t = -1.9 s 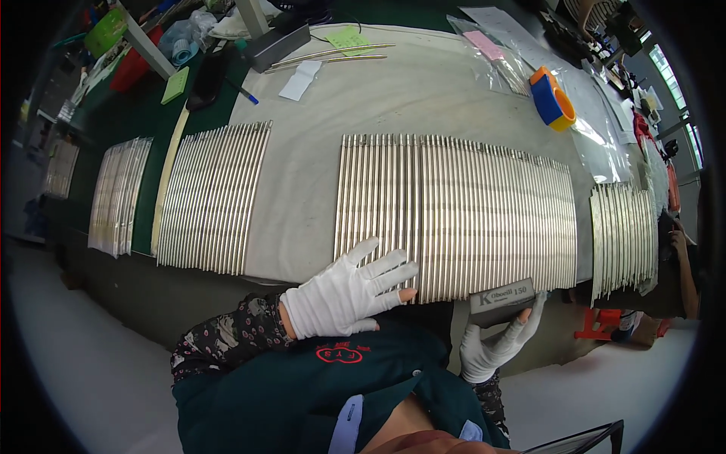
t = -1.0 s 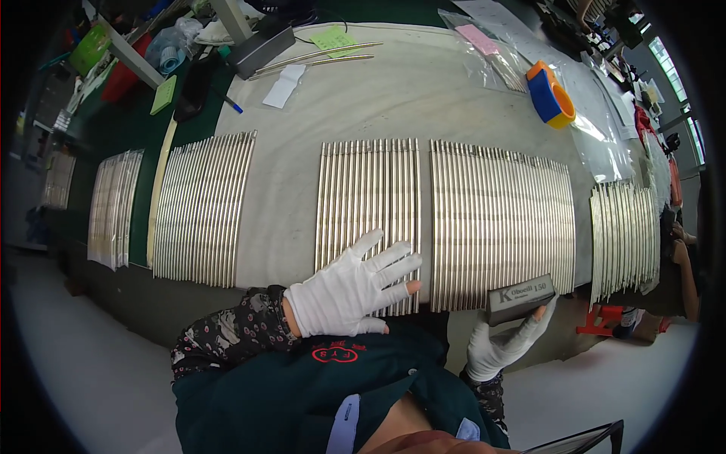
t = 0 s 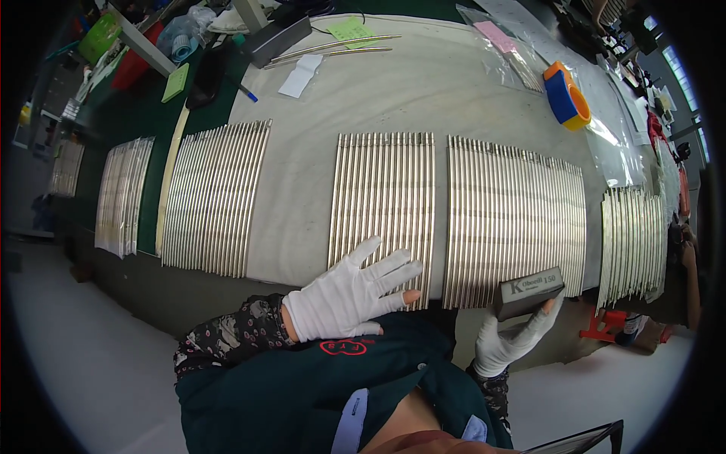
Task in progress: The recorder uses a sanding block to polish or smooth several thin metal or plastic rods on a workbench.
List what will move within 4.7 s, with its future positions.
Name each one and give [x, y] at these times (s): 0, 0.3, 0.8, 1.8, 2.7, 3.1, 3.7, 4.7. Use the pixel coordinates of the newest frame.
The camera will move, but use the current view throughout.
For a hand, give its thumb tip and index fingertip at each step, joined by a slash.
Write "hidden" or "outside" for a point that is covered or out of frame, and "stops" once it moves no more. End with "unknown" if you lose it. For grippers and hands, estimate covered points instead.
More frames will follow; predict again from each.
gray sanding block: [530, 292] [517, 293] [418, 304] [421, 317] [565, 335] [587, 320] [624, 229] [632, 243]
thin metal rod: hidden hidden hidden [398, 214] [537, 224] [568, 254] [577, 256] [572, 297]
left hand: [378, 334]/[410, 293] [375, 333]/[407, 294] [366, 168]/[380, 136] [403, 124]/[399, 121] [575, 66]/[558, 72] [623, 107]/[600, 98] [630, 131]/[598, 109] [638, 172]/[617, 147]
right hand: [496, 306]/[555, 304] [484, 308]/[545, 302] [409, 328]/[439, 281] [402, 329]/[446, 309] [520, 343]/[606, 332] [539, 342]/[631, 302] [577, 260]/[666, 191] [580, 270]/[661, 210]

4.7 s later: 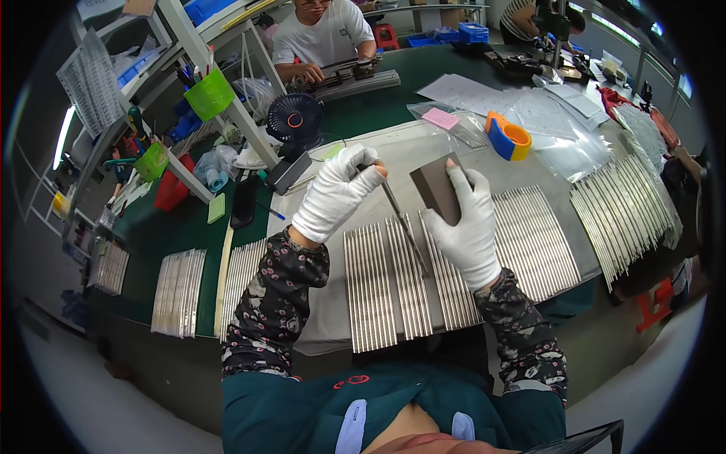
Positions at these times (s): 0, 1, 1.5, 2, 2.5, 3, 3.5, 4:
gray sanding block: [440, 188] [436, 171] [439, 175] [425, 184] [441, 201] [460, 189] [518, 264] [513, 267]
thin metal rod: [403, 224] [404, 217] [405, 217] [405, 208] [413, 221] [411, 221] [408, 254] hidden
left hand: [386, 165]/[378, 164] [391, 154]/[369, 168] [387, 155]/[367, 166] [389, 151]/[372, 162] [401, 159]/[380, 168] [396, 158]/[378, 172] [406, 185]/[400, 197] [414, 276]/[422, 237]
right hand: [419, 217]/[445, 163] [414, 209]/[440, 155] [414, 209]/[440, 154] [421, 223]/[434, 166] [428, 230]/[451, 170] [441, 214]/[463, 166] [502, 283]/[530, 246] [497, 289]/[524, 254]

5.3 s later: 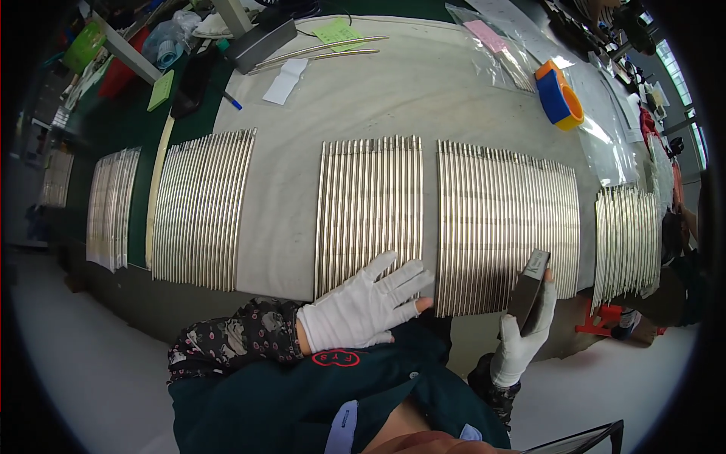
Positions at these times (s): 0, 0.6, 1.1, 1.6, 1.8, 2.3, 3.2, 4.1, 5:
gray sanding block: [529, 289] [468, 214] [410, 148] [415, 140] [408, 140] [402, 141] [434, 290] [439, 330] [553, 330]
thin metal rod: hidden hidden hidden hidden hidden hidden hidden [414, 234] [452, 322]
row of thin metal rods: [370, 219] [362, 226] [355, 224] [357, 223] [354, 222] [355, 223] [363, 235] stops
left hand: [388, 342]/[424, 299] [392, 300]/[418, 250] [380, 287]/[398, 238] [377, 286]/[399, 233] [377, 284]/[397, 232] [378, 284]/[398, 233] [368, 186]/[380, 142] [435, 119]/[428, 112] [526, 171]/[496, 169]
right hand: [502, 317]/[546, 274] [459, 247]/[490, 191] [397, 165]/[418, 126] [390, 159]/[407, 122] [395, 158]/[416, 121] [388, 159]/[405, 120] [405, 321]/[444, 267] [413, 352]/[453, 324] [492, 338]/[614, 291]

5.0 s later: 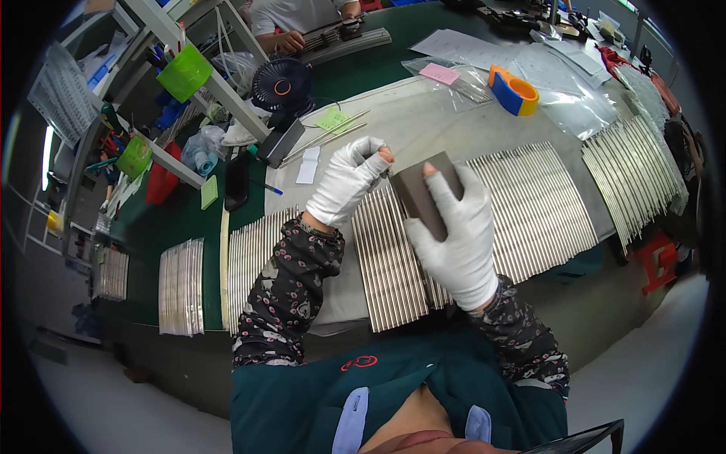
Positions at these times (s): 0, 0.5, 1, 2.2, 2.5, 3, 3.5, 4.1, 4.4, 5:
gray sanding block: [428, 195] [420, 176] [455, 177] [473, 224] [485, 237] [461, 232] [457, 234] [463, 237] [469, 234] [507, 226]
thin metal rod: [412, 233] [411, 222] [413, 224] [396, 229] hidden hidden hidden hidden hidden hidden
row of thin metal rods: [392, 252] [392, 252] [392, 252] [392, 252] [391, 242] [385, 245] [385, 247] [403, 241] [405, 240] [411, 242]
left hand: [390, 149]/[389, 156] [385, 143]/[386, 150] [386, 143]/[389, 149] [376, 164]/[371, 159] [405, 288]/[415, 245] [388, 303]/[389, 255] [391, 309]/[394, 263] [414, 302]/[424, 262] [418, 299]/[428, 262] [450, 282]/[462, 240]
right hand: [412, 216]/[428, 161] [409, 199]/[419, 148] [443, 196]/[455, 160] [469, 245]/[476, 204] [480, 262]/[486, 216] [458, 259]/[461, 212] [455, 261]/[457, 214] [460, 262]/[463, 216] [466, 260]/[469, 214] [501, 251]/[511, 205]

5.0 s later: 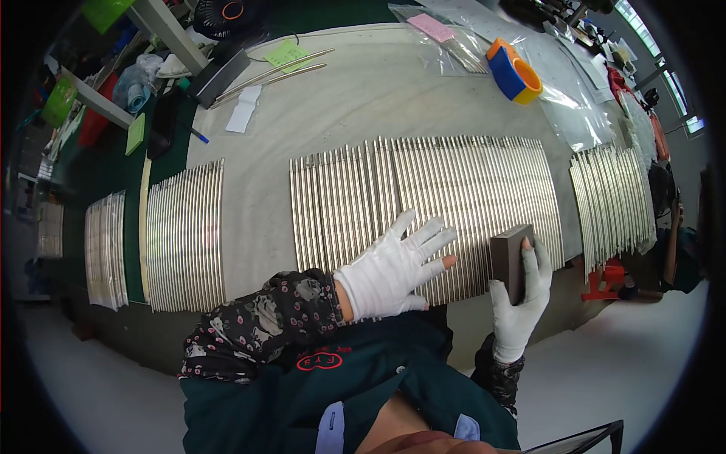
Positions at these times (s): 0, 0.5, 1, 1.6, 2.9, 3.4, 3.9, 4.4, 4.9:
gray sanding block: [510, 261] [542, 242] [561, 245] [554, 198] [522, 258] [536, 277] [568, 210] [570, 207] [582, 191]
thin metal rod: hidden hidden hidden hidden [480, 202] [522, 222] [537, 239] [532, 235] [537, 230]
row of thin metal rods: [369, 225] [373, 214] [374, 213] [384, 212] [380, 228] stops
left hand: [422, 309]/[448, 260] [414, 296]/[435, 241] [491, 261]/[524, 220] [463, 252]/[488, 202] [465, 124]/[463, 117] [524, 117]/[516, 127] [549, 133]/[541, 141] [541, 131]/[534, 139] [546, 128]/[539, 135]
right hand: [492, 286]/[525, 240] [526, 262]/[552, 226] [546, 263]/[571, 229] [543, 220]/[562, 181] [499, 287]/[534, 241] [510, 303]/[552, 266] [548, 235]/[594, 185] [550, 232]/[584, 187] [564, 213]/[595, 170]

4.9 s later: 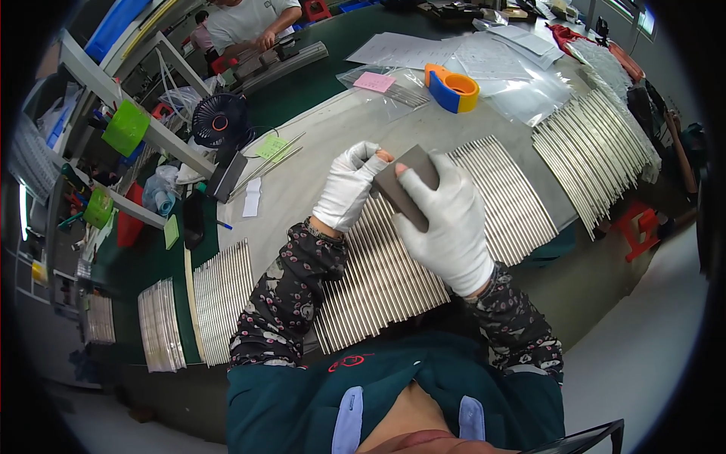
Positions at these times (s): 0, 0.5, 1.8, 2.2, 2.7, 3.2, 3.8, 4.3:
gray sanding block: [407, 185] [409, 185] [453, 179] [492, 216] [516, 206] [540, 194] [546, 171] [524, 139]
row of thin metal rods: [374, 272] [374, 272] [374, 272] [369, 263] [376, 256] [403, 246] [423, 237] [423, 241]
left hand: [382, 154]/[385, 160] [385, 159]/[386, 165] [384, 163]/[380, 167] [418, 256]/[431, 215] [444, 253]/[459, 211] [464, 231]/[473, 194] [506, 204]/[511, 173] [436, 271]/[439, 232]
right hand: [407, 207]/[402, 165] [410, 207]/[410, 167] [449, 196]/[452, 164] [485, 234]/[494, 198] [510, 225]/[518, 187] [533, 211]/[543, 178] [538, 187]/[548, 155] [520, 148]/[525, 121]

